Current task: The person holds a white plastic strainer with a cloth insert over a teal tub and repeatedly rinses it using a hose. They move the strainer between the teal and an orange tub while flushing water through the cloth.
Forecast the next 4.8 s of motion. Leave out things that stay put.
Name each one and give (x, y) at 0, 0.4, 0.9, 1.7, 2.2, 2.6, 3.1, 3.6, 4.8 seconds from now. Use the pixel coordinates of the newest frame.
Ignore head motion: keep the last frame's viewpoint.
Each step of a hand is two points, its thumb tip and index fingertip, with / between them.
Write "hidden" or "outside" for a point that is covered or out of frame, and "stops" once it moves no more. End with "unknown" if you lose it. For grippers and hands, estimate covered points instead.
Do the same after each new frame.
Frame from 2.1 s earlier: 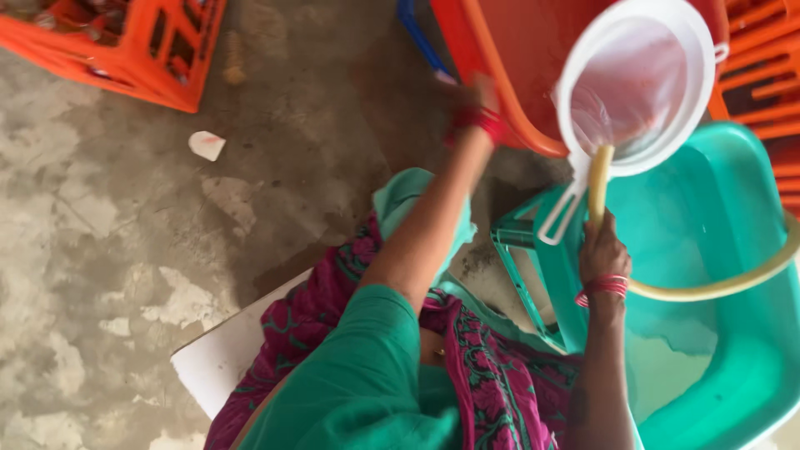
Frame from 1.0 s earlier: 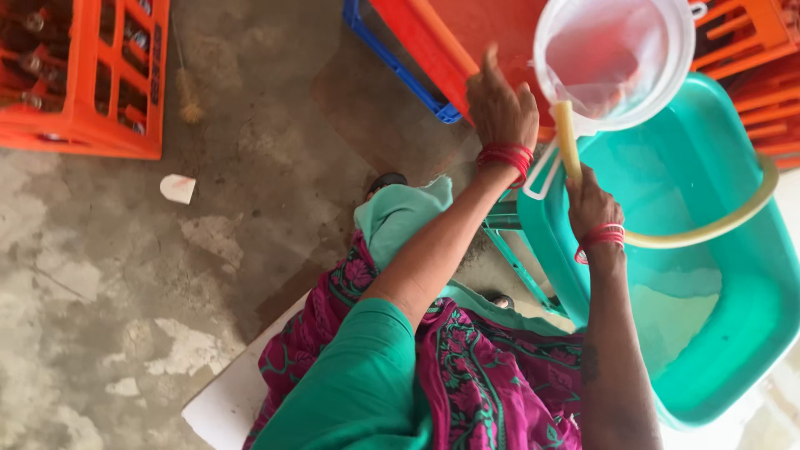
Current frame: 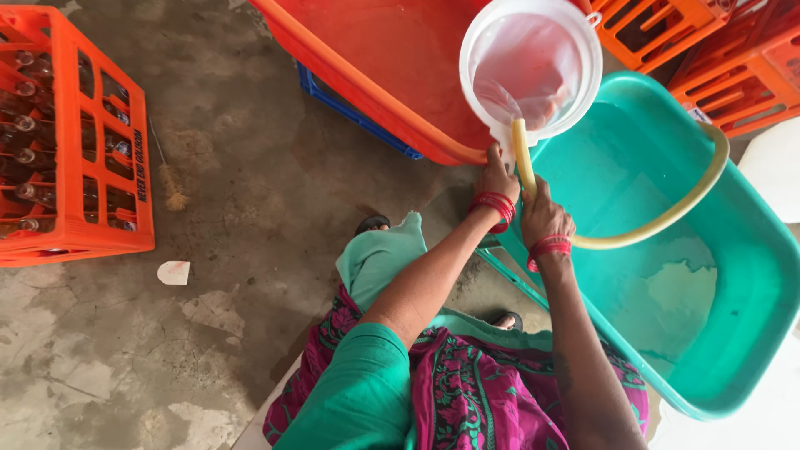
white plastic strainer with cloth insert: (530, 69) (525, 66) (505, 95) (495, 100) (468, 106) (479, 102) (468, 111) (602, 153) (602, 153)
yellow rubber hose: (656, 226) (655, 233) (630, 235) (614, 221) (612, 222) (615, 217) (619, 223) (623, 246) hidden
left hand: (513, 172)/(497, 142) (514, 178)/(499, 149) (497, 184)/(483, 143) (463, 206)/(460, 161) (449, 210)/(441, 174) (449, 216)/(448, 186) (457, 226)/(455, 199) (569, 190)/(567, 135) outside
right hand: (526, 192)/(535, 177) (531, 195)/(541, 181) (528, 193)/(538, 183) (519, 187)/(526, 177) (516, 189)/(520, 180) (514, 190)/(520, 181) (519, 190)/(524, 188) (533, 195)/(538, 197) (546, 186)/(553, 183)

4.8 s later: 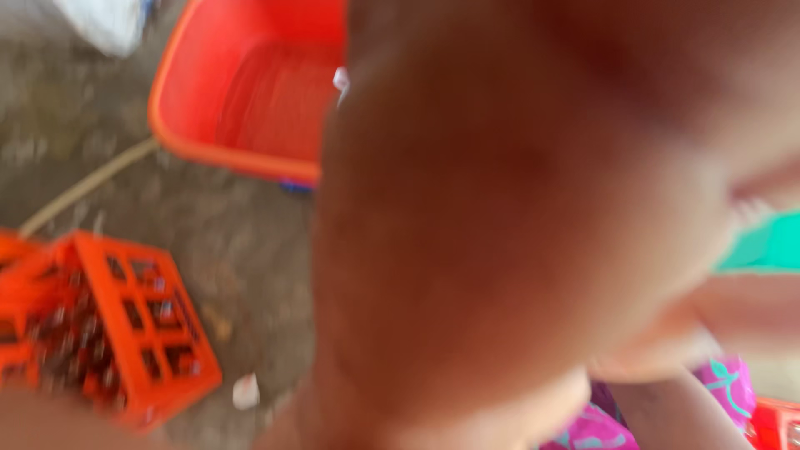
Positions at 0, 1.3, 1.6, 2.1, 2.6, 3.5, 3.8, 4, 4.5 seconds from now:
white plastic strainer with cloth insert: (341, 82) (463, 118) stops
yellow rubber hose: hidden (695, 165) (697, 160) (694, 160) (692, 159) (670, 185) (673, 183) (676, 182) (709, 157)
left hand: (307, 73)/(296, 10) (503, 212)/(476, 202) (512, 216)/(482, 200) (516, 219)/(487, 199) (518, 219)/(488, 199) (519, 223)/(487, 200) (519, 223)/(488, 199) (488, 206)/(459, 200) (460, 171)/(454, 166)
right hand: (516, 182)/(526, 173) (532, 179)/(540, 174) (531, 179)/(538, 171) (530, 178)/(538, 171) (531, 177)/(539, 171) (529, 180)/(540, 173) stops

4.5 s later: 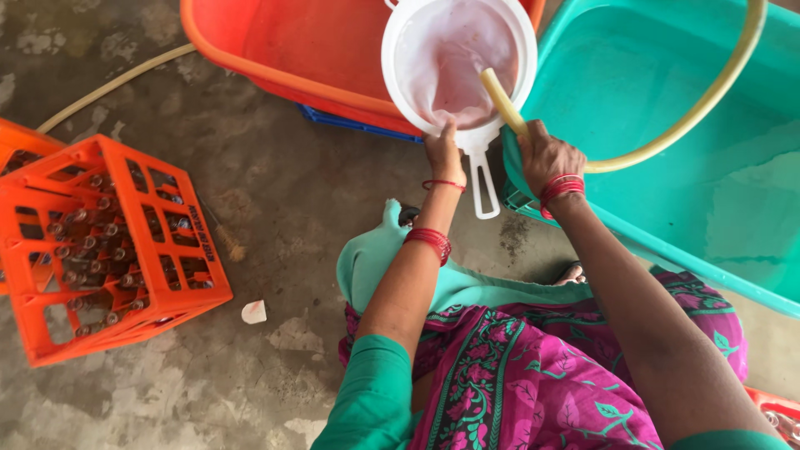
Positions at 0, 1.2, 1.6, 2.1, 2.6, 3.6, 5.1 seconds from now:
yellow rubber hose: (681, 129) (687, 119) (676, 120) (675, 120) (673, 122) (672, 133) (650, 164)
left hand: (453, 121)/(447, 117) (472, 185)/(443, 166) (487, 181)/(470, 157) (487, 187)/(483, 172) (487, 189)/(483, 174) (491, 185)/(487, 172) (504, 188)/(500, 175)

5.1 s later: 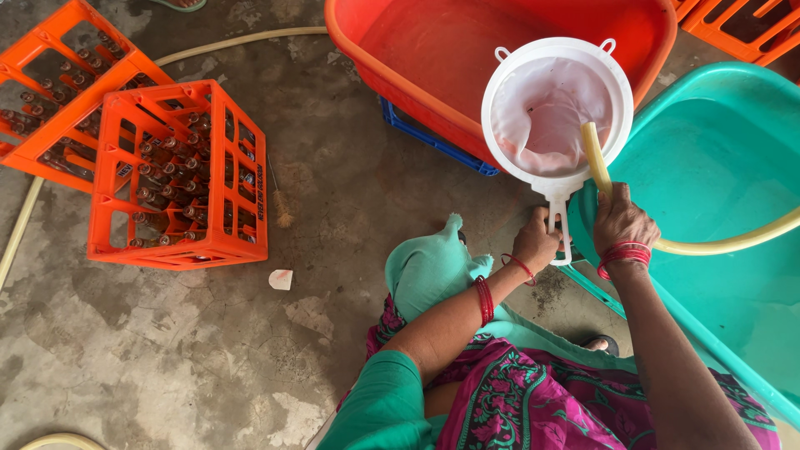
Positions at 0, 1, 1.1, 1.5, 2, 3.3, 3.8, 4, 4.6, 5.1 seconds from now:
white plastic strainer with cloth insert: (556, 112) (556, 112) (557, 112) (543, 113) (540, 115) (529, 118) (530, 119) (531, 120) (530, 117) (528, 114)
yellow rubber hose: (722, 246) (721, 245) (720, 246) (755, 222) (753, 221) (749, 213) stops
left hand: (560, 232)/(558, 218) (561, 232)/(557, 218) (560, 232)/(557, 218) (546, 231)/(544, 218) (546, 235)/(542, 220) (544, 236)/(538, 221) stops
right hand: (602, 192)/(612, 191) (601, 192)/(610, 193) (601, 192)/(611, 192) (590, 191)/(599, 191) (589, 192)/(598, 192) (583, 190)/(592, 192) stops

